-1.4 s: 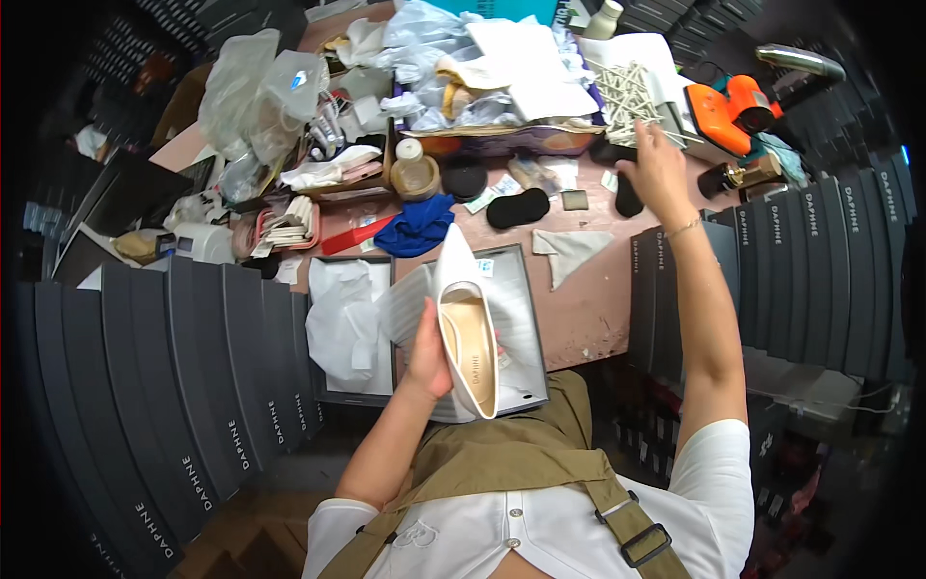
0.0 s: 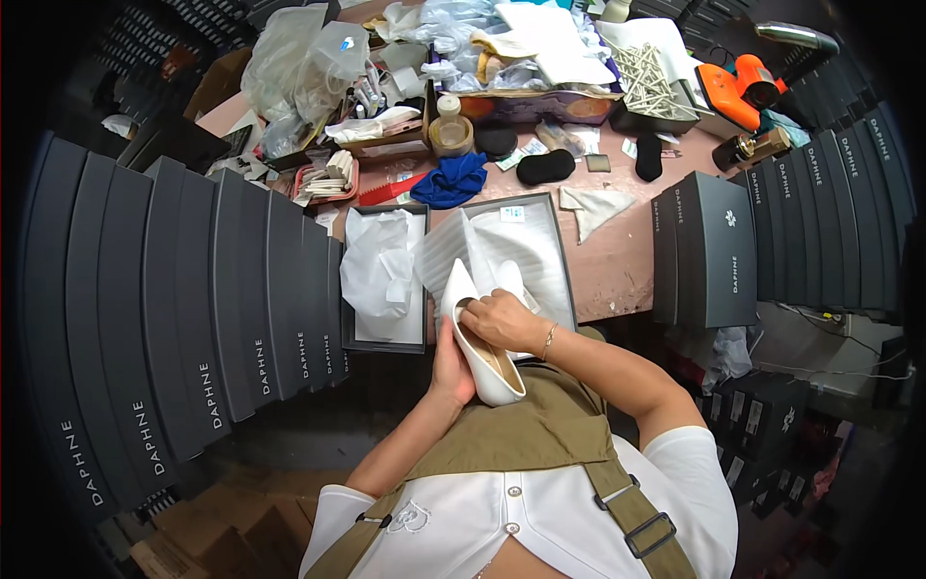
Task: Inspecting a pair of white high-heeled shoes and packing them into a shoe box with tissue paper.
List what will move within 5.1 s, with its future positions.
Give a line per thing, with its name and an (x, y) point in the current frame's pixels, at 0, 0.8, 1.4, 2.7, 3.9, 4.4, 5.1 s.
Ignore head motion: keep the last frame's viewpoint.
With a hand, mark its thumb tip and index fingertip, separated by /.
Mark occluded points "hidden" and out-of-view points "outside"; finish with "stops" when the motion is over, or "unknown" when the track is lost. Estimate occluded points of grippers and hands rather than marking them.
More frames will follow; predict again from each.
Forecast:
white high-heeled shoe: (480, 336) (470, 342) (478, 359) (469, 359) (452, 331) (454, 337) (461, 338)
white toe-shaping insert: (509, 275) (509, 275) (509, 275) (509, 275) (459, 330) (429, 330) (439, 316)
left hand: (444, 313)/(476, 306) (429, 321)/(461, 308) (426, 291)/(447, 292) (425, 278)/(460, 278) (420, 308)/(457, 306) (420, 311)/(458, 309) (428, 311)/(465, 311)
right hand: (473, 323)/(477, 319) (435, 321)/(443, 323) (455, 358)/(448, 358) (465, 365)/(451, 353) (481, 305)/(479, 297) (454, 349)/(453, 332) (461, 328)/(464, 315)

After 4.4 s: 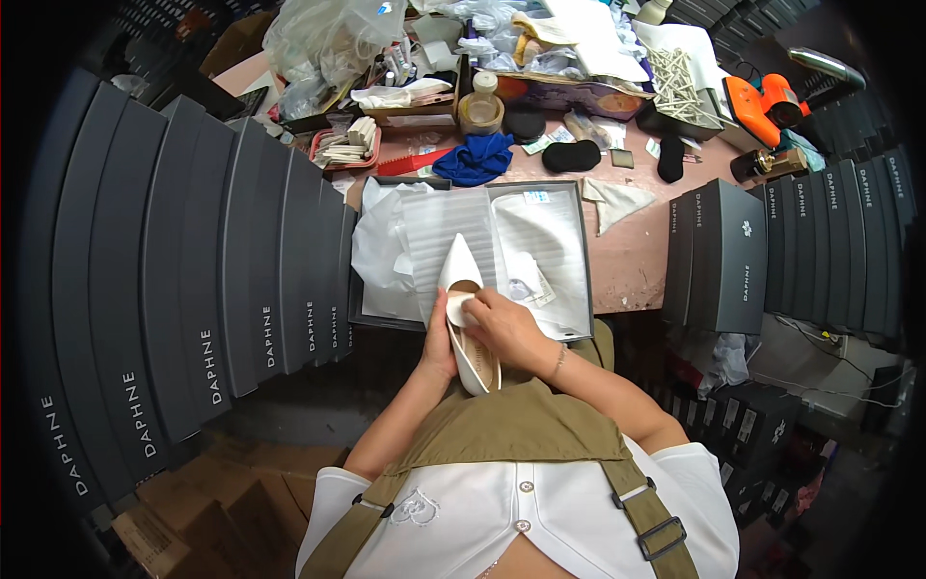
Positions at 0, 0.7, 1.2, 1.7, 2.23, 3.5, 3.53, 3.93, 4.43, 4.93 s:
white high-heeled shoe: (469, 318) (476, 319) (474, 310) (466, 312) (483, 319) (478, 302) (474, 297) (470, 268) (533, 274) (559, 273)
white toe-shaping insert: (460, 307) (463, 296) (469, 290) (459, 285) hidden hidden hidden hidden hidden hidden
small white tissue wad: (524, 274) (524, 274) (505, 278) (520, 271) (478, 307) hidden hidden hidden hidden hidden
translucent ribbed foam sheet: (443, 239) (443, 239) (443, 239) (443, 239) (443, 239) (443, 239) (443, 239) (443, 239) (457, 246) (482, 267)
left hand: (436, 289)/(475, 289) (445, 289)/(481, 292) (444, 282)/(483, 286) (446, 291)/(478, 297) (459, 285)/(489, 292) (466, 286)/(490, 279) (462, 281)/(487, 270) (455, 258)/(476, 235) (464, 271)/(459, 255) (469, 249)/(467, 234)
right hand: (470, 330)/(470, 313) (477, 309)/(481, 296) (511, 284)/(510, 270) (513, 290)/(513, 255) (492, 308)/(483, 296) (482, 274)/(490, 228) (480, 270)/(486, 219) (485, 309)/(505, 254) (537, 297)/(510, 289) (547, 292)/(530, 266)

